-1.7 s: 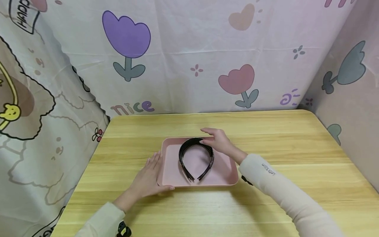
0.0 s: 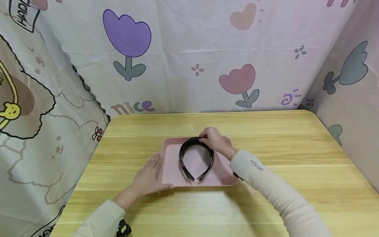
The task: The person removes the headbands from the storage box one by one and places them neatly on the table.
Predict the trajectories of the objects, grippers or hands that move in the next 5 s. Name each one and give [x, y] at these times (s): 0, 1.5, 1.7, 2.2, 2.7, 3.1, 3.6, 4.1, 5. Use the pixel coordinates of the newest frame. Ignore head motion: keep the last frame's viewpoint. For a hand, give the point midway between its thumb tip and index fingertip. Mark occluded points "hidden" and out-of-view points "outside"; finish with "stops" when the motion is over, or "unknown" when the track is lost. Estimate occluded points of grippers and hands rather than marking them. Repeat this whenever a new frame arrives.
black toothed headband: [195, 139] [215, 135] [219, 134] [229, 133] [241, 133] [249, 134] [252, 133] [250, 132] [247, 134]
right hand: [196, 139] [215, 135] [221, 135] [231, 135] [243, 135] [251, 135] [254, 135] [253, 134] [250, 134]

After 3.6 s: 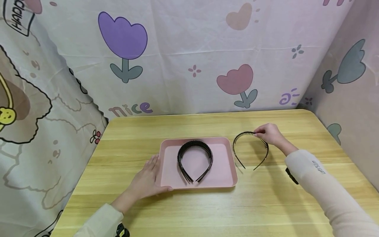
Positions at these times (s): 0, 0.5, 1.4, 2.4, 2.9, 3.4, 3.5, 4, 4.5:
right hand: [253, 135] [251, 134] [248, 135] [248, 131] [245, 128] [239, 127] [238, 128] [230, 131] [222, 136]

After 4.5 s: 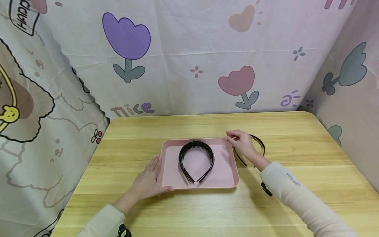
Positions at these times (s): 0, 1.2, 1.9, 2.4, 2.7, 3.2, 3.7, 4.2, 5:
black toothed headband: [196, 143] [196, 143] [196, 143] [196, 143] [196, 142] [196, 141] [199, 140] [207, 137] [223, 136]
right hand: [223, 136] [199, 142] [196, 143] [195, 144] [196, 144] [196, 141] [198, 140] [208, 137] [224, 137]

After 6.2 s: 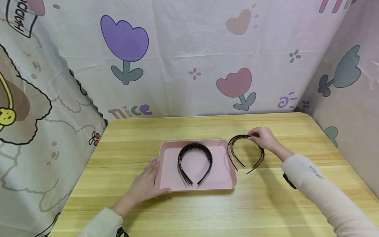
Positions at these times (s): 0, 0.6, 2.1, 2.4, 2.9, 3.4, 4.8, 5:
black toothed headband: [245, 136] [256, 133] [276, 138] [279, 138] [282, 140] [279, 138] stops
right hand: [247, 138] [260, 134] [280, 138] [284, 139] [286, 140] [281, 138] [280, 136] [280, 134]

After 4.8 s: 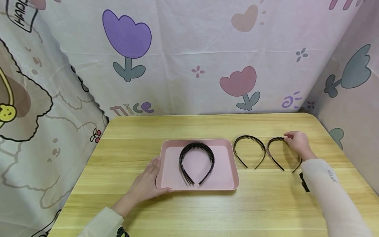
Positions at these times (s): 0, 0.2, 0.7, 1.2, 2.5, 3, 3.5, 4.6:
right hand: [284, 137] [285, 135] [281, 129] [270, 131] [233, 144] [220, 148] [210, 153] [207, 154]

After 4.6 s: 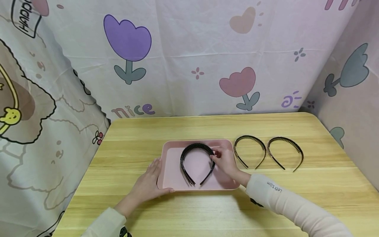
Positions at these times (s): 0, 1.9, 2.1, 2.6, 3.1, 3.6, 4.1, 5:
black toothed headband: [198, 145] [218, 142] [222, 143] [233, 146] [245, 149] [252, 156] [261, 164] [261, 173]
right hand: [207, 154] [230, 152] [234, 152] [246, 155] [258, 160] [267, 169] [276, 177] [276, 186]

